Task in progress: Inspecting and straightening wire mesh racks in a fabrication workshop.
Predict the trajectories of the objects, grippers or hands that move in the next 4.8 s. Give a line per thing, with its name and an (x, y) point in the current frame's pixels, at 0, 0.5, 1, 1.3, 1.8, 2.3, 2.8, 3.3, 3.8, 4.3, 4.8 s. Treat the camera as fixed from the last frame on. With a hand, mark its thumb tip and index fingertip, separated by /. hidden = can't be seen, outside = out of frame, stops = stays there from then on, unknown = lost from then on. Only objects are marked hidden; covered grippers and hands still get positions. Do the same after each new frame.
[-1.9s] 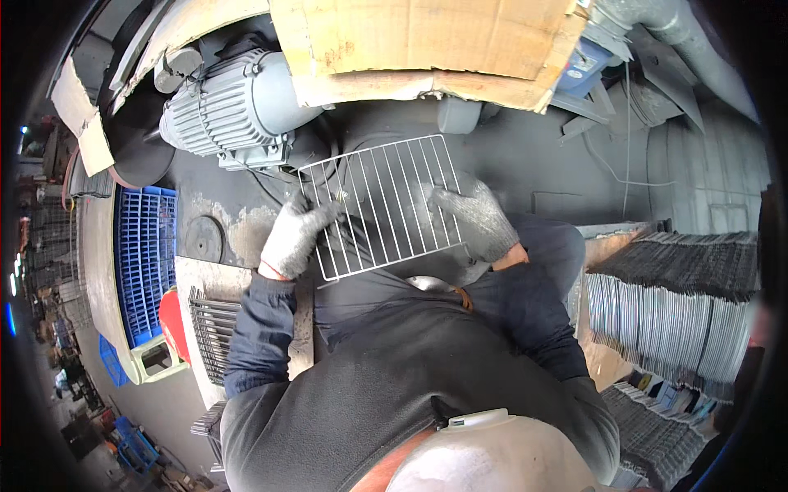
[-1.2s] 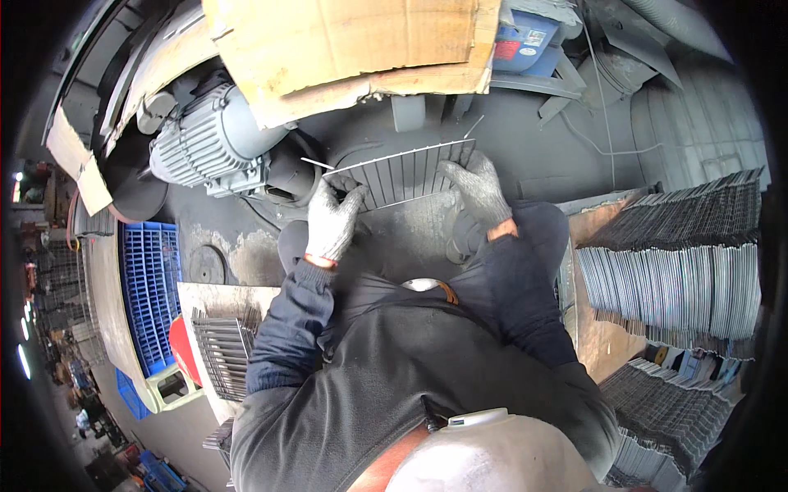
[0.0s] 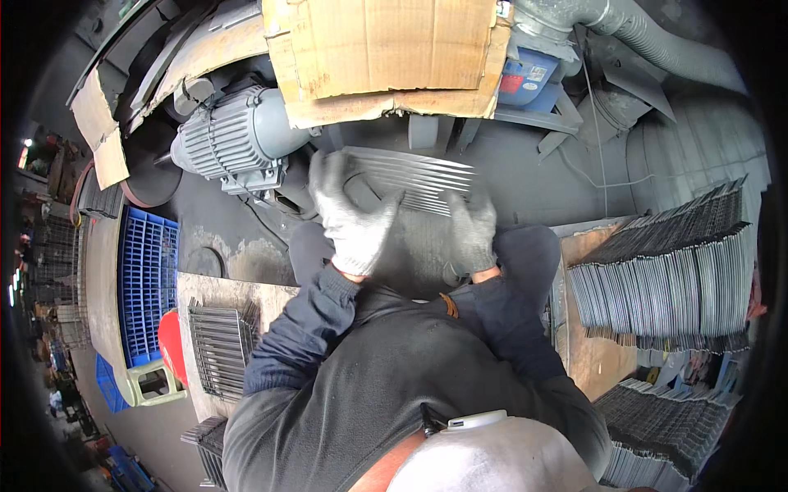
metal wire rack: (409, 181) (426, 194) (425, 184) (412, 196) (395, 197) (389, 191) (486, 198) hidden (741, 281) (741, 281) hidden
left hand: (398, 190)/(342, 155) (394, 195)/(380, 196) (401, 177)/(392, 177) (385, 182)/(375, 195) (345, 180)/(352, 181) (339, 176)/(347, 180) (436, 187)/(435, 191) (199, 351)/(198, 345) (187, 358)/(184, 354) (172, 359)/(177, 356) (154, 337)/(155, 326)
right hand: (451, 189)/(453, 184) (479, 188)/(485, 191) (461, 170)/(462, 168) (450, 178)/(451, 184) (431, 175)/(428, 174) (427, 171)/(421, 172) (536, 187)/(536, 169) unknown

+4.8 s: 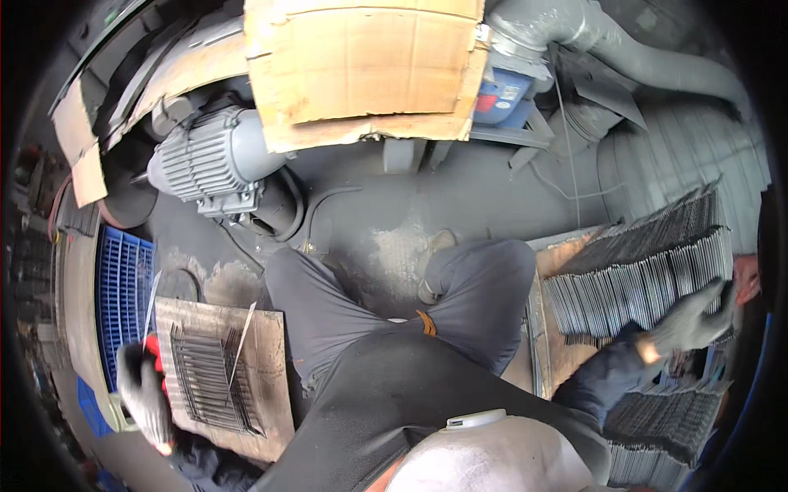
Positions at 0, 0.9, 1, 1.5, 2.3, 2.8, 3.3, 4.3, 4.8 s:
metal wire rack: (195, 357) (431, 206) (419, 208) (417, 209) (396, 218) (370, 223) (339, 227) (411, 226) (388, 210)
left hand: (143, 364)/(144, 353) (398, 202)/(391, 203) (385, 203)/(378, 204) (388, 206)/(380, 207) (364, 209)/(358, 217) (336, 212)/(339, 212) (301, 217)/(301, 222) (387, 221)/(377, 218) (360, 203)/(355, 205)
right hand: (721, 273)/(737, 278) (464, 193)/(464, 190) (451, 189)/(453, 187) (453, 189)/(452, 187) (432, 192)/(429, 193) (416, 217)/(416, 215) (381, 225)/(381, 223) (448, 213)/(450, 199) (424, 203)/(425, 201)

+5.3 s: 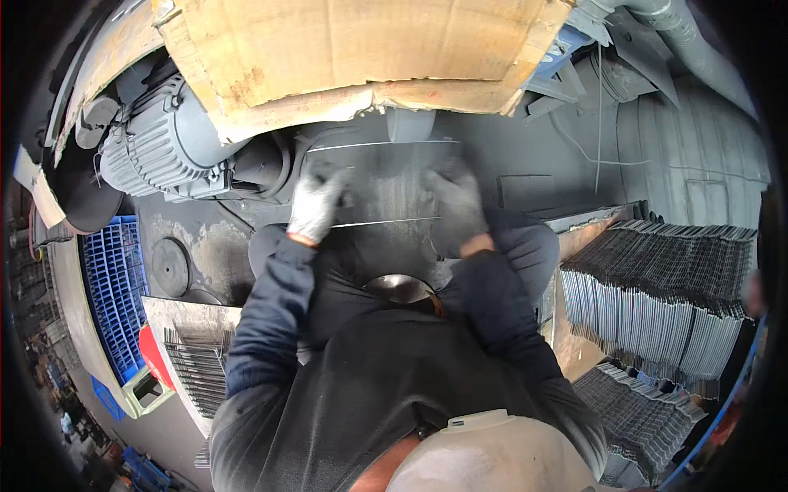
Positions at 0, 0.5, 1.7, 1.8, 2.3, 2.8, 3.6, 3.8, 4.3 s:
metal wire rack: (384, 182) (375, 184) (391, 197) (451, 199) (304, 240) (356, 262) hidden (741, 339) (728, 345)
left hand: (349, 172)/(339, 172) (338, 174)/(333, 175) (341, 179)/(350, 180) (395, 171)/(402, 172) (245, 235)/(249, 231) (287, 277)/(278, 265) (176, 313)/(164, 301) (138, 322)/(131, 313) (163, 328)/(154, 320)
right hand: (428, 176)/(426, 170) (417, 174)/(418, 167) (454, 191)/(449, 175) (501, 196)/(497, 177) (357, 220)/(351, 203) (418, 247)/(416, 231) unknown

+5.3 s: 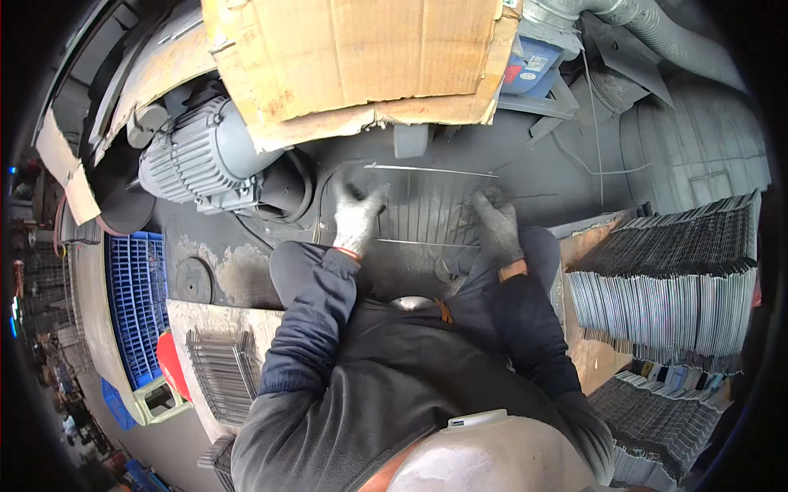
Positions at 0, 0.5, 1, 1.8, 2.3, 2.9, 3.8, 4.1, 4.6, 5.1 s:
metal wire rack: (431, 207) (409, 196) (386, 200) (432, 203) (452, 207) (334, 254) (419, 214) (433, 193) (421, 197) (418, 198)
left hand: (382, 189)/(359, 172) (376, 189)/(372, 191) (353, 198)/(352, 200) (394, 193)/(394, 193) (418, 188)/(418, 188) (292, 250)/(289, 243) (386, 214)/(375, 216) (406, 191)/(396, 197) (389, 195)/(382, 198) (388, 197)/(382, 196)
right hand: (471, 196)/(469, 194) (451, 181)/(448, 182) (456, 178)/(453, 173) (477, 190)/(476, 178) (502, 201)/(497, 190) (384, 223)/(412, 176) (467, 207)/(468, 189) (475, 178)/(474, 177) (462, 183)/(464, 177) (461, 179)/(461, 175)

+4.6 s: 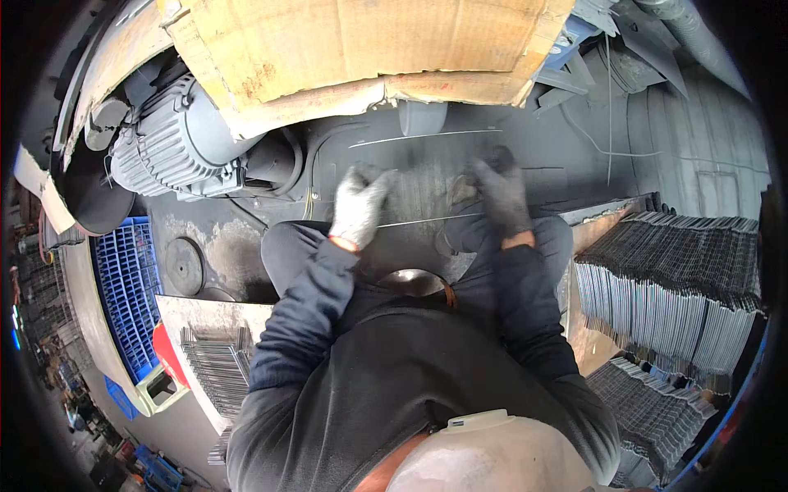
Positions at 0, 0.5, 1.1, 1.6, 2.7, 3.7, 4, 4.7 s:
metal wire rack: (427, 177) (424, 177) (396, 191) (430, 187) (330, 271) (394, 258) (400, 238) (401, 171)
left hand: (391, 174)/(383, 177) (389, 176)/(383, 174) (352, 182)/(352, 178) (378, 177)/(386, 178) (278, 291)/(273, 278) (338, 277)/(320, 283) (342, 248)/(331, 250) (366, 168)/(355, 171)
right hand: (474, 163)/(476, 155) (473, 158)/(472, 153) (453, 181)/(451, 176) (490, 171)/(485, 163) (423, 274)/(409, 261) (457, 233)/(463, 227) (464, 213)/(468, 208) (446, 155)/(444, 150)

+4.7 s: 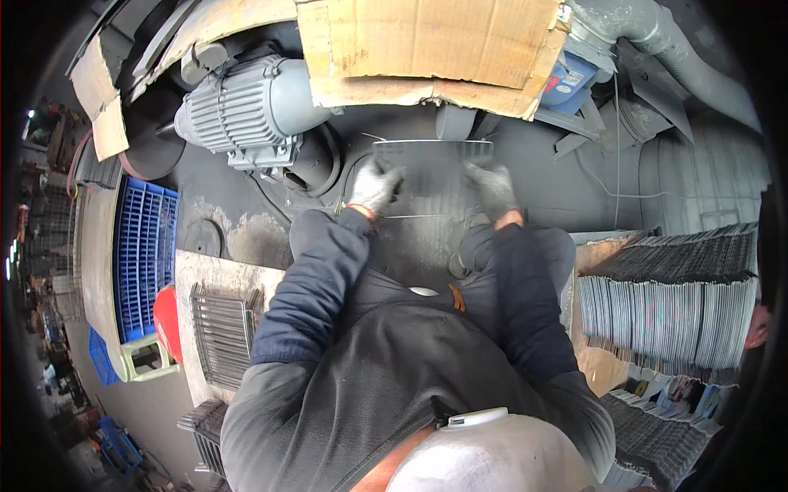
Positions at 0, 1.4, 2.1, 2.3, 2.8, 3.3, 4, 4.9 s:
metal wire rack: (432, 178) (452, 190) (431, 177) (466, 181) (464, 188) (485, 194) (414, 227) (743, 324)
left hand: (404, 170)/(393, 172) (419, 186)/(402, 186) (401, 170)/(392, 172) (439, 172)/(430, 174) (431, 167)/(427, 176) (448, 179)/(449, 182) (298, 279)/(297, 247) (223, 359)/(208, 351)
right hand: (471, 170)/(470, 167) (498, 183)/(498, 171) (464, 165)/(467, 162) (503, 169)/(503, 165) (515, 186)/(511, 175) (537, 204)/(536, 187) (477, 229)/(473, 201) unknown

